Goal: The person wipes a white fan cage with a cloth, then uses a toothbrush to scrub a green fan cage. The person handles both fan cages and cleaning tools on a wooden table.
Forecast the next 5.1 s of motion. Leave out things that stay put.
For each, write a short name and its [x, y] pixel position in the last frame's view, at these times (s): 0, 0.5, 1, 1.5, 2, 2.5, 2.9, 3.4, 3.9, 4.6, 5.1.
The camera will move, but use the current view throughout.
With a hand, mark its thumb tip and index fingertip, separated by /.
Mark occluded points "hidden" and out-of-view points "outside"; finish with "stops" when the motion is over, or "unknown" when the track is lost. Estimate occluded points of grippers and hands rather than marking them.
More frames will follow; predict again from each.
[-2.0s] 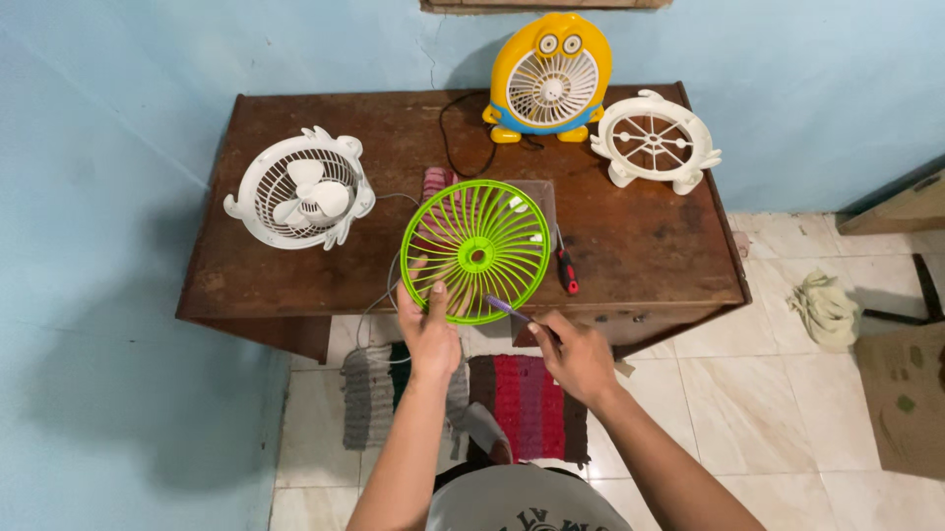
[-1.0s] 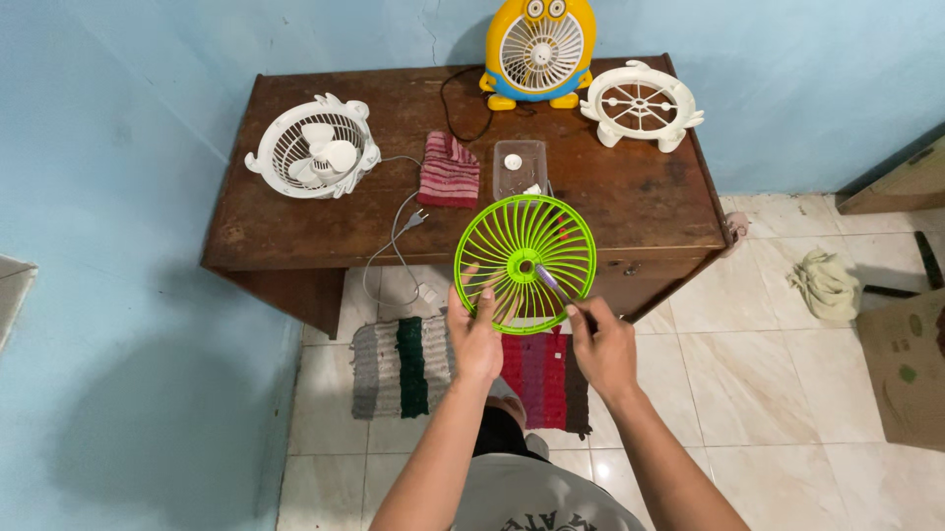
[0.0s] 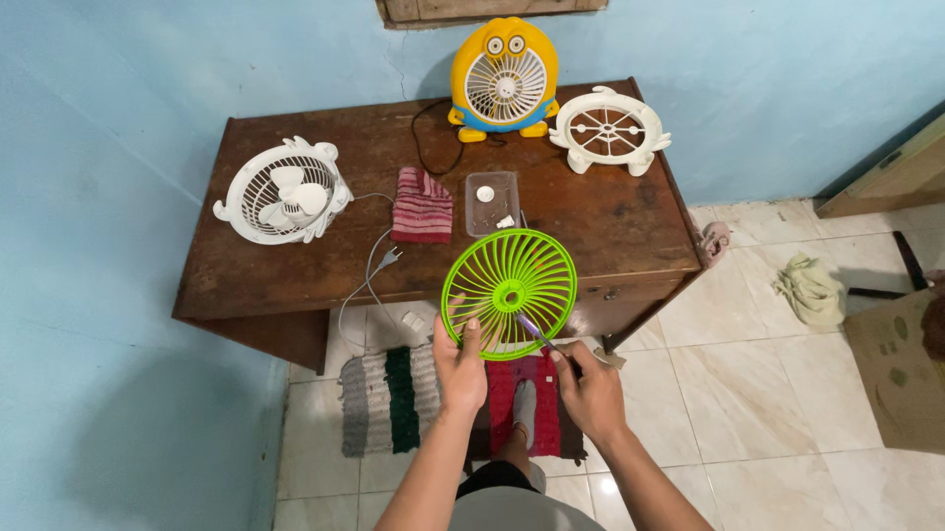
green fan cage: [509, 295] [508, 295] [497, 282] [507, 287] [537, 290] [550, 297] [547, 298] [538, 299] [534, 302] [509, 318] [473, 320]
purple toothbrush: [545, 341] [549, 331] [521, 352] [551, 349] [566, 347] [575, 342] [573, 343] [560, 355] [541, 381] [550, 358] [521, 341]
left hand: [474, 322]/[464, 300] [470, 323]/[460, 302] [464, 315]/[453, 294] [473, 313]/[462, 292] [500, 313]/[491, 291] [513, 319]/[505, 297] [507, 319]/[500, 298] [499, 320]/[493, 299] [495, 326]/[488, 306] [469, 344]/[461, 325] [436, 350]/[427, 331]
right hand: [555, 353]/[561, 352] [556, 345]/[562, 351] [535, 364]/[542, 363] [562, 360]/[568, 356] [575, 359]/[581, 355] [584, 356]/[591, 355] [578, 360]/[584, 357] [568, 367]/[575, 363] [558, 392]/[564, 386] [560, 372]/[564, 371] [528, 353]/[534, 351]

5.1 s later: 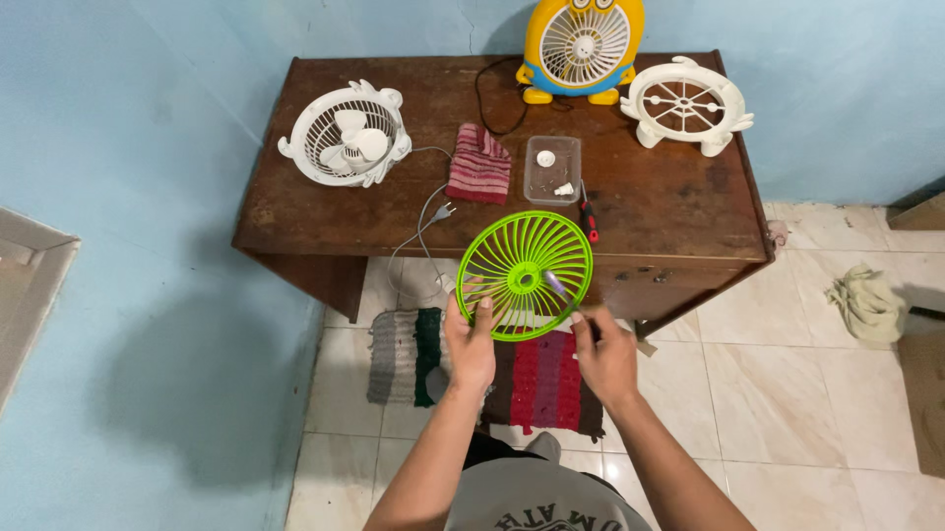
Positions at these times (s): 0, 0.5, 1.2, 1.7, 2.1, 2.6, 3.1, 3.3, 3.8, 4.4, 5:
green fan cage: [524, 276] [511, 271] [549, 274] [550, 277] [539, 279] [526, 280] [493, 253] [479, 247] [478, 249] [490, 244] [510, 250]
purple toothbrush: [570, 302] [599, 299] [591, 297] [617, 296] [609, 295] [590, 296] [536, 276] [543, 267] [526, 263] [544, 258] [577, 272]
left hand: [484, 300]/[477, 281] [477, 297]/[467, 280] [512, 300]/[507, 286] [512, 301]/[506, 288] [499, 305]/[493, 291] [488, 308]/[481, 292] [457, 274]/[453, 266] [442, 266]/[439, 258] [446, 267]/[442, 261] [454, 259]/[450, 251] [472, 260]/[471, 250]
right hand: [576, 314]/[582, 313] [606, 314]/[610, 319] [604, 311]/[607, 313] [618, 314]/[620, 314] [614, 315]/[618, 313] [594, 318]/[597, 319] [546, 291]/[549, 294] [549, 282]/[553, 286] [536, 276]/[542, 277] [549, 271]/[556, 281] [572, 287]/[576, 294]

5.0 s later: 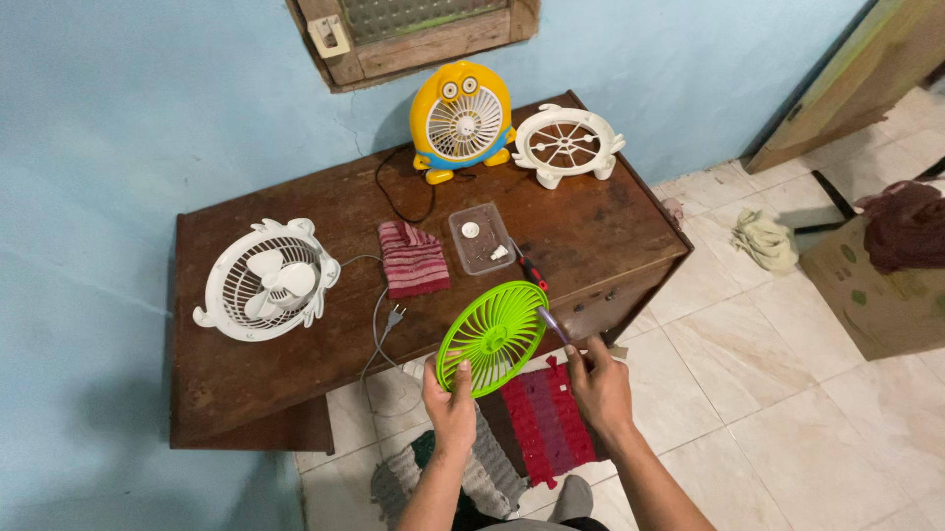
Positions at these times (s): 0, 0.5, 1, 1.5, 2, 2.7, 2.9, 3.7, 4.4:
green fan cage: [493, 339] [527, 337] [551, 341] [572, 341] [575, 344] [559, 338] [556, 340] [549, 337] [514, 335]
purple toothbrush: [563, 336] [578, 351] [607, 359] [633, 352] [622, 362] [605, 354] [628, 345] [608, 347] [568, 331]
left hand: [462, 364]/[455, 354] [493, 358]/[488, 351] [513, 355]/[509, 347] [533, 355]/[528, 343] [539, 360]/[534, 349] [525, 356]/[520, 346] [523, 358]/[518, 349] [513, 353]/[508, 341] [482, 352]/[479, 345]
right hand: [565, 353]/[571, 358] [589, 366]/[592, 365] [612, 373]/[616, 374] [634, 372]/[638, 371] [632, 377]/[638, 378] [620, 370]/[625, 370] [628, 364]/[631, 362] [617, 365]/[621, 361] [577, 349]/[582, 347]

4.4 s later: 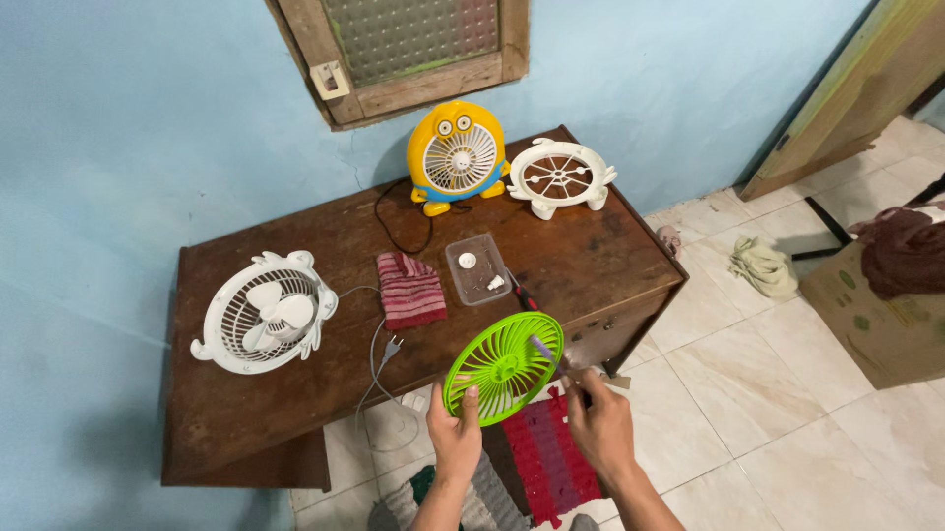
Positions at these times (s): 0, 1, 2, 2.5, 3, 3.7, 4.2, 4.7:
green fan cage: [503, 369] [381, 378] [302, 404] [299, 409] [303, 394] [308, 398] [303, 410] [313, 418]
purple toothbrush: [557, 364] [424, 369] [361, 375] [350, 397] [355, 390] [359, 400] [368, 394] [381, 391]
left hand: [472, 386]/[468, 379] [348, 402]/[345, 395] [269, 430]/[267, 420] [265, 432]/[260, 421] [273, 416]/[271, 404] [281, 421]/[276, 409] [271, 430]/[270, 417] [284, 439]/[284, 423]
right hand: [566, 383]/[571, 381] [429, 389]/[435, 384] [364, 394]/[368, 386] [365, 415]/[367, 406] [370, 404]/[371, 394] [373, 409]/[374, 396] [379, 415]/[386, 411] [390, 411]/[393, 406]

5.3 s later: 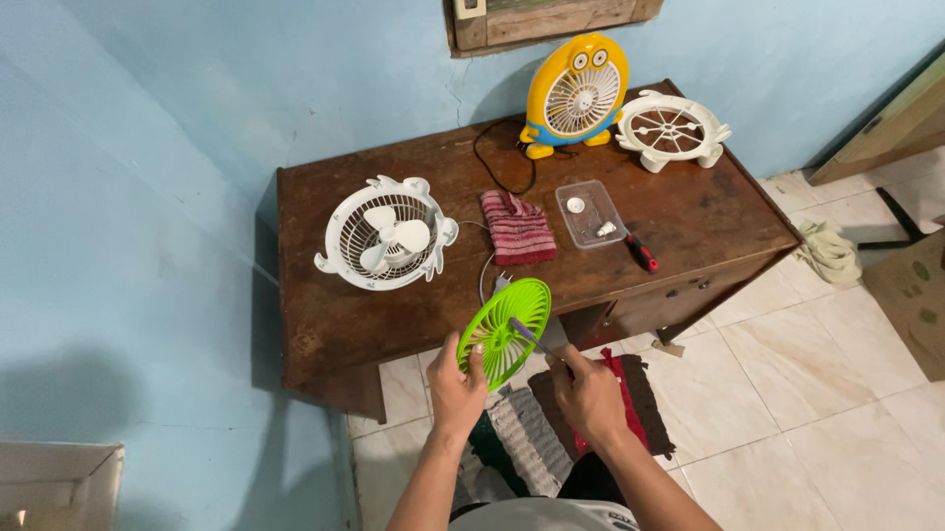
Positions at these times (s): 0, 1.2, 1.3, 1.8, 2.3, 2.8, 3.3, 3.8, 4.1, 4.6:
green fan cage: [503, 333] [585, 316] [614, 313] [677, 322] [687, 326] [674, 332] [669, 335] [677, 332] [680, 334] [687, 346]
purple toothbrush: [537, 344] [614, 322] [652, 304] [713, 295] [709, 304] [687, 329] [690, 329] [697, 321] [691, 336] [707, 330]
left hand: [479, 346]/[472, 335] [561, 316]/[555, 306] [586, 313]/[579, 306] [656, 333]/[645, 327] [664, 332]/[657, 324] [653, 336]/[645, 328] [650, 338]/[642, 331] [656, 343]/[650, 331] stops
right hand: [555, 359]/[558, 354] [637, 332]/[636, 323] [668, 324]/[668, 313] [727, 311]/[730, 307] [725, 321]/[727, 316] [710, 341]/[708, 335] [708, 337]/[710, 332] [715, 338]/[717, 331] [711, 347]/[712, 342] [726, 346]/[724, 339]

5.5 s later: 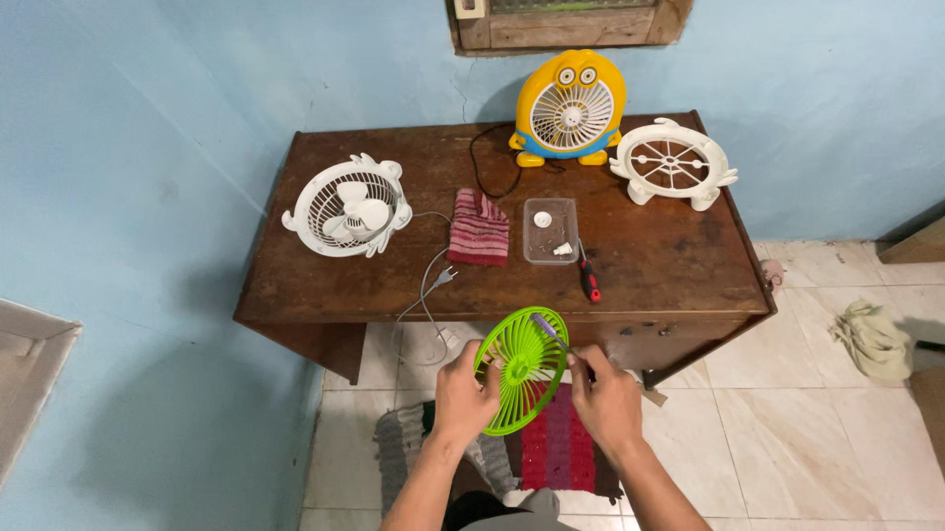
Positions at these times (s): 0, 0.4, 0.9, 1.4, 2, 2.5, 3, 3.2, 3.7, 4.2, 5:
green fan cage: [520, 369] [516, 368] [506, 372] [474, 374] [459, 379] [435, 387] [382, 408] [367, 424] [353, 513] outside [463, 396]
purple toothbrush: [560, 341] [550, 350] [541, 342] [493, 347] [481, 366] [456, 377] [401, 391] [379, 391] [346, 495] outside [470, 396]
left hand: [495, 361]/[492, 352] [493, 355]/[485, 330] [483, 360]/[476, 336] [447, 364]/[434, 340] [434, 372]/[423, 350] [407, 379]/[396, 359] [350, 409]/[334, 389] [323, 425]/[308, 405] [292, 523]/[282, 497] outside [412, 391]/[406, 374]
right hand: [570, 363]/[576, 362] [564, 368]/[569, 366] [554, 361]/[560, 359] [510, 363]/[514, 360] [499, 378]/[505, 377] [471, 388]/[479, 387] [418, 399]/[427, 395] [395, 407]/[403, 403] [368, 508]/[377, 503] outside [487, 414]/[493, 409]

